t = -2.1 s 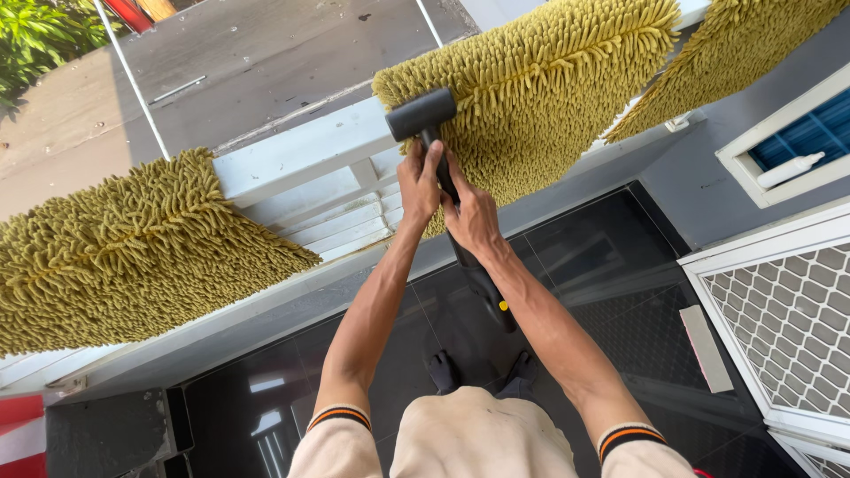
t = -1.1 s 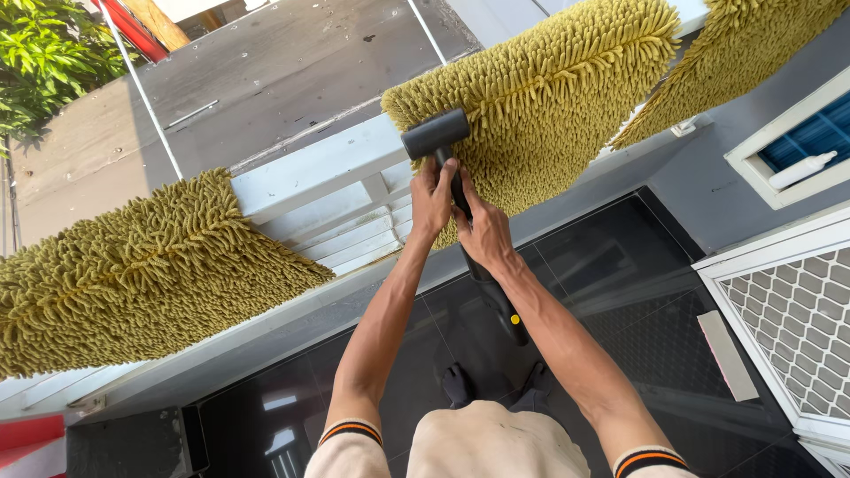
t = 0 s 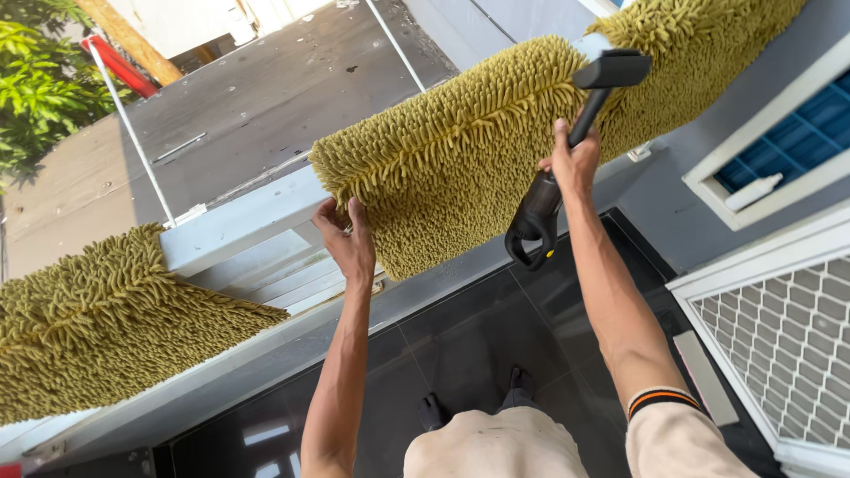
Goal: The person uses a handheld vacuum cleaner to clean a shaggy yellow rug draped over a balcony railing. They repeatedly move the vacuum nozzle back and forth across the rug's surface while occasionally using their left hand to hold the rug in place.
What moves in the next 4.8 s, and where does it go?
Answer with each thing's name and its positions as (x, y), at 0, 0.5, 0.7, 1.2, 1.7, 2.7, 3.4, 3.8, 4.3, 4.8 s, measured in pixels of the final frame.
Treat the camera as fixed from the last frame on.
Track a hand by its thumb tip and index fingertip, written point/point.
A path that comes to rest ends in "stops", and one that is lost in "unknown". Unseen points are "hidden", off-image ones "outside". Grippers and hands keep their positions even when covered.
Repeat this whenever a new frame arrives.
black handheld vacuum cleaner: (564, 162) (573, 124) (574, 127) (570, 123) (568, 112) (590, 171) (592, 165) (599, 180) (595, 158) (583, 157)
shaggy yellow rug: (449, 159) (459, 148) (459, 139) (460, 142) (457, 138) (463, 131) stops
left hand: (354, 198)/(333, 198) (346, 191)/(340, 196) (349, 200)/(341, 196) (342, 192)/(335, 186) (397, 161)/(347, 144) (499, 132)/(474, 65) (503, 132)/(485, 67) stops
right hand: (561, 120)/(572, 119) (562, 86)/(567, 90) (565, 93)/(569, 96) (563, 92)/(566, 98) (564, 80)/(593, 58) (566, 142)/(575, 121) (570, 132)/(580, 112) (579, 142)/(588, 126) (577, 123)/(586, 105) (566, 114)/(573, 99)

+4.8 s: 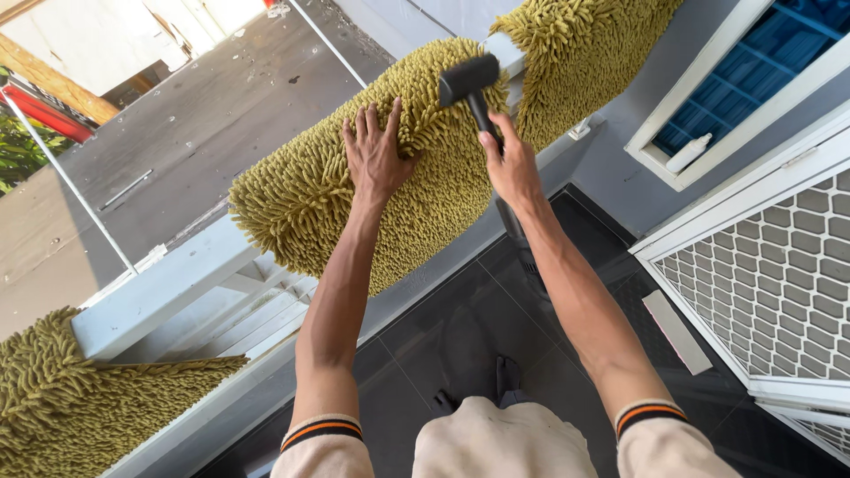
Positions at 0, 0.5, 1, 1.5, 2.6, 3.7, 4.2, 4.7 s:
black handheld vacuum cleaner: (507, 173) (500, 213) (483, 192) (493, 225) (483, 244) (456, 242) (431, 251) (435, 264)
left hand: (423, 158)/(394, 95) (420, 160)/(394, 97) (417, 160)/(381, 94) (373, 144)/(369, 112) (336, 176)/(305, 143) (335, 187)/(300, 148) (335, 200)/(314, 164) (285, 204)/(271, 181)
right hand: (481, 133)/(486, 115) (469, 179)/(475, 159) (446, 154)/(451, 132) (460, 191)/(464, 170) (451, 203)/(458, 184) (426, 205)/(434, 182) (400, 216)/(408, 189) (406, 230)/(411, 205)

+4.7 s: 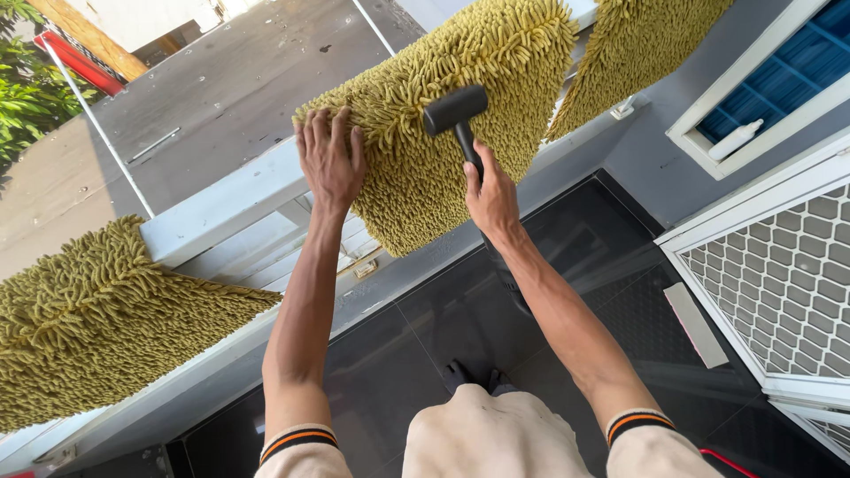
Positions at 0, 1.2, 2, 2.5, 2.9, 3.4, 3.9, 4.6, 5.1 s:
black handheld vacuum cleaner: (490, 202) (466, 175) (464, 219) (461, 239) (438, 208) (441, 257) (414, 218) (404, 231) (412, 276)
left hand: (355, 129)/(343, 108) (372, 158)/(341, 113) (339, 138)/(334, 118) (338, 143)/(338, 123) (317, 141)/(329, 119) (311, 161)/(328, 133) (313, 163)/(326, 125) (301, 155)/(322, 116) (301, 132)/(322, 119)
right hand: (466, 166)/(474, 143) (438, 146)/(441, 115) (443, 183)/(452, 151) (437, 208)/(443, 179) (410, 174)/(418, 141) (417, 230)/(422, 200) (384, 185)/(391, 153) (376, 194)/(384, 161) (389, 246)/(394, 217)

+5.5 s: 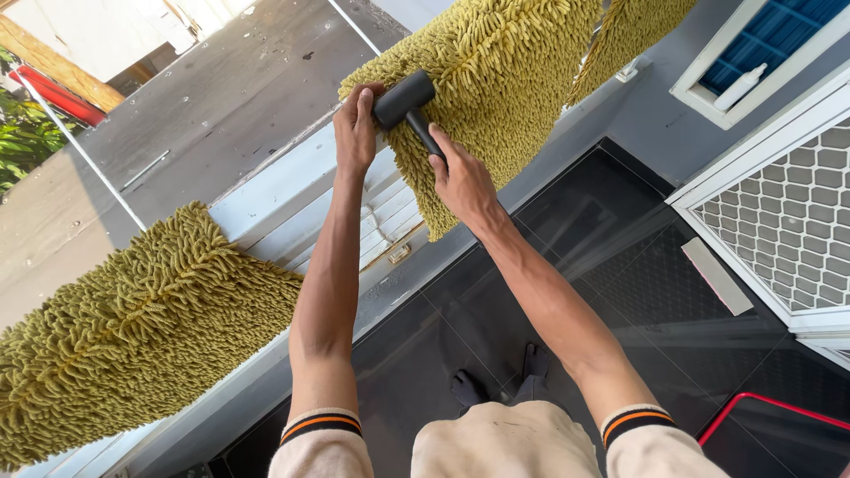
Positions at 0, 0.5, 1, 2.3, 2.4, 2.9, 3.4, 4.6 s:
black handheld vacuum cleaner: (465, 186) (482, 231) (495, 188) (544, 143) (544, 139) (558, 156) (549, 143) (570, 140)
left hand: (366, 90)/(381, 88) (382, 96)/(387, 90) (381, 104)/(388, 91) (438, 83)/(420, 72) (440, 93)/(440, 60) (445, 93)/(463, 62) (442, 84)/(464, 40) (491, 55)/(487, 21)
right hand: (433, 159)/(438, 125) (455, 205)/(458, 177) (465, 161)/(468, 130) (518, 113)/(524, 84) (516, 111)/(522, 83) (534, 127)/(540, 100) (526, 120)/(530, 94) (546, 113)/(552, 88)

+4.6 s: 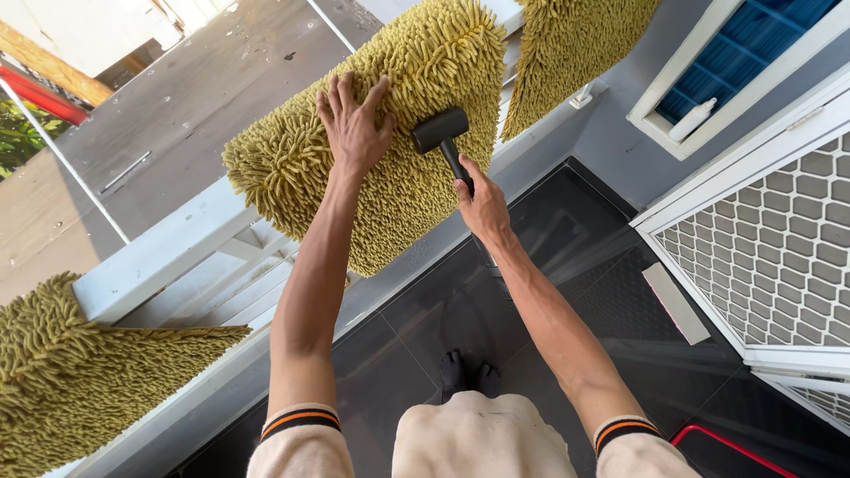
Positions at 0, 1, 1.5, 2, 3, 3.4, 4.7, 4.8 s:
black handheld vacuum cleaner: (482, 211) (472, 199) (486, 163) (509, 183) (523, 166) (522, 133) (540, 144) (544, 137)
left hand: (392, 118)/(385, 82) (374, 86)/(379, 75) (389, 85)/(390, 59) (386, 97)/(403, 57) (404, 101)/(430, 49) (426, 106)/(426, 52) (451, 89)/(440, 36) (451, 87)/(439, 35)
right hand: (457, 181)/(463, 154) (445, 166)/(451, 136) (453, 127)/(459, 96) (482, 154)/(487, 128) (495, 135)/(500, 106) (490, 102)/(494, 71) (514, 118)/(517, 90) (520, 104)/(522, 80)

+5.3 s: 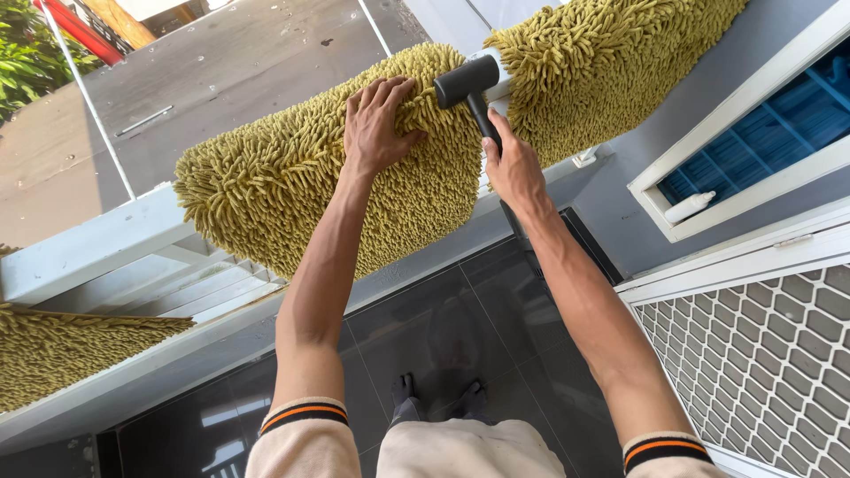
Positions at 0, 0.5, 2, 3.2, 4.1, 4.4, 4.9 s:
black handheld vacuum cleaner: (511, 178) (513, 223) (490, 207) (475, 263) (461, 275) (445, 235) (424, 286)
left hand: (423, 141)/(409, 77) (425, 139)/(413, 81) (345, 165)/(316, 121) (309, 215)/(256, 142) (306, 215)/(255, 143) (306, 215)/(256, 144) (301, 228)/(251, 147)
right hand: (484, 139)/(492, 107) (487, 187)/(495, 159) (460, 162)/(470, 131) (451, 217)/(458, 189) (438, 232)/(446, 206) (414, 190)/(424, 158) (399, 244)/(406, 218)

